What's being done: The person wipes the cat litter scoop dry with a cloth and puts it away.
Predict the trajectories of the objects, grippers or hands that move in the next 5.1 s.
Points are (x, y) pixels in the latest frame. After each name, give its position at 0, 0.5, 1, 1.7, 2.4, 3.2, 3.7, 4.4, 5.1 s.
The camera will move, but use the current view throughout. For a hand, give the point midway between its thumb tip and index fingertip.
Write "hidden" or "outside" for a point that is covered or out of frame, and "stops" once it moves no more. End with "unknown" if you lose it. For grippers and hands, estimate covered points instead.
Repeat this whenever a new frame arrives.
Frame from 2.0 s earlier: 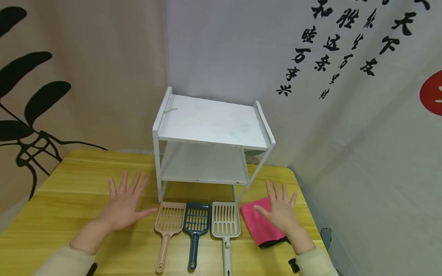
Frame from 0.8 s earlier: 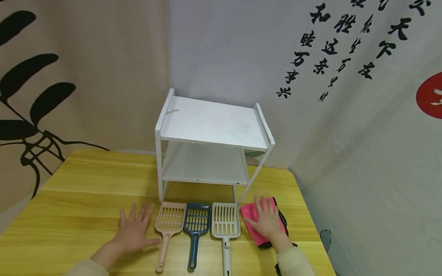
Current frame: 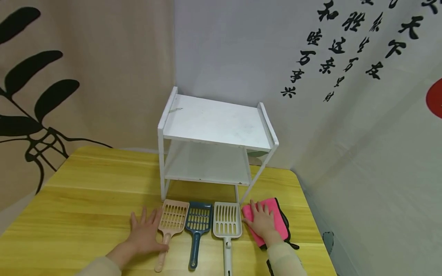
peach litter scoop: (171, 225) (169, 218) (168, 216) (174, 211) (192, 210) (199, 212) (206, 215) (201, 216) (199, 216)
pink cloth with black trim: (267, 222) (268, 222) (271, 224) (271, 223) (265, 214) (258, 211) (243, 218) (231, 229) (228, 233)
left hand: (161, 227) (154, 230) (153, 228) (153, 220) (173, 214) (177, 212) (185, 214) (193, 214) (191, 216)
right hand: (242, 209) (246, 211) (252, 210) (265, 202) (267, 196) (260, 189) (236, 193) (205, 219) (205, 222)

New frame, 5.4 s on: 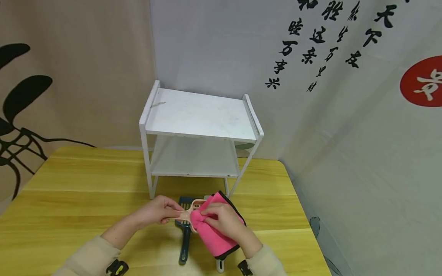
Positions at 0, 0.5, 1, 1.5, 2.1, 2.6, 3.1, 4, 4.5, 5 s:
peach litter scoop: (190, 213) (195, 213) (195, 213) (195, 221) (201, 224) (203, 220) (190, 206) (193, 210) (196, 204) (197, 221)
pink cloth with black trim: (218, 225) (223, 220) (229, 222) (221, 219) (225, 223) (238, 219) (230, 214) (223, 218) (233, 210) (224, 211)
left hand: (179, 213) (178, 211) (172, 212) (176, 217) (183, 221) (177, 218) (167, 210) (174, 214) (173, 206) (177, 215)
right hand: (197, 216) (208, 209) (225, 203) (211, 202) (212, 207) (231, 202) (226, 197) (213, 201) (231, 191) (213, 194)

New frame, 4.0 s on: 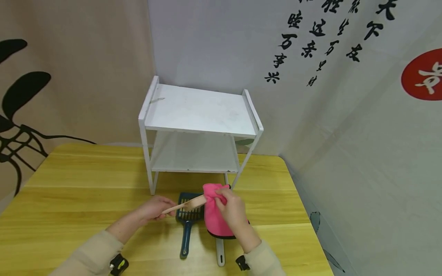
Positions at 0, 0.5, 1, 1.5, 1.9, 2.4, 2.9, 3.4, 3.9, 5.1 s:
peach litter scoop: (191, 203) (194, 197) (195, 213) (195, 214) (199, 217) (197, 217) (196, 214) (190, 207) (183, 195) (193, 161)
pink cloth with black trim: (221, 211) (232, 204) (222, 204) (228, 214) (222, 204) (214, 206) (216, 205) (221, 205) (227, 206) (235, 208)
left hand: (172, 206) (171, 198) (175, 208) (176, 207) (174, 207) (172, 207) (169, 205) (163, 199) (155, 191) (160, 162)
right hand: (211, 195) (229, 185) (212, 188) (211, 197) (214, 185) (202, 188) (207, 187) (215, 185) (228, 185) (239, 187)

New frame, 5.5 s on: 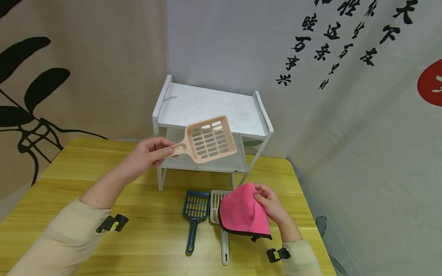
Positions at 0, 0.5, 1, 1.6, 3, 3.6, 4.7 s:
peach litter scoop: (204, 142) (197, 121) (192, 114) (188, 109) (182, 101) (182, 97) (183, 96)
left hand: (173, 150) (169, 135) (174, 127) (176, 132) (180, 128) (182, 128) (181, 220)

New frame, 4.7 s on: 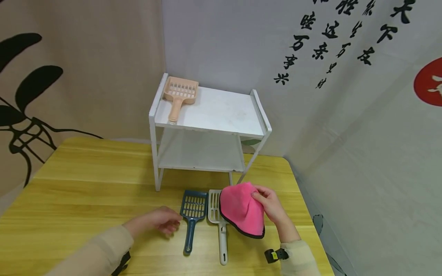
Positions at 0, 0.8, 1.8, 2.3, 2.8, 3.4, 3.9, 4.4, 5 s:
dark blue litter scoop: (193, 213) (191, 212) (186, 204) (188, 201) (193, 201) (197, 198) (201, 200) (199, 203) (198, 205)
pink cloth with black trim: (242, 209) (242, 209) (242, 208) (243, 206) (245, 204) (240, 202) (234, 207) (227, 211) (223, 218)
left hand: (178, 221) (184, 227) (168, 212) (168, 209) (170, 204) (173, 200) (177, 198) (180, 200) (183, 201)
right hand: (246, 191) (248, 188) (250, 189) (252, 187) (251, 184) (243, 183) (231, 188) (210, 198) (202, 212)

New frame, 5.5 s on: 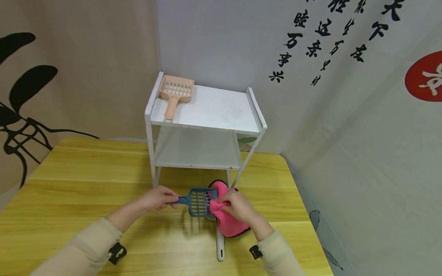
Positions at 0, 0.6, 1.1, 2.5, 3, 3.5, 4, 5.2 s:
dark blue litter scoop: (198, 202) (199, 208) (202, 210) (201, 200) (194, 196) (194, 197) (198, 195) (205, 219)
pink cloth with black trim: (229, 210) (224, 200) (228, 208) (235, 205) (227, 201) (219, 204) stops
left hand: (175, 198) (176, 203) (184, 203) (175, 197) (169, 200) (176, 200) (176, 200) (180, 207)
right hand: (214, 206) (213, 191) (203, 194) (229, 187) (222, 187) (205, 190) (219, 181) (208, 188)

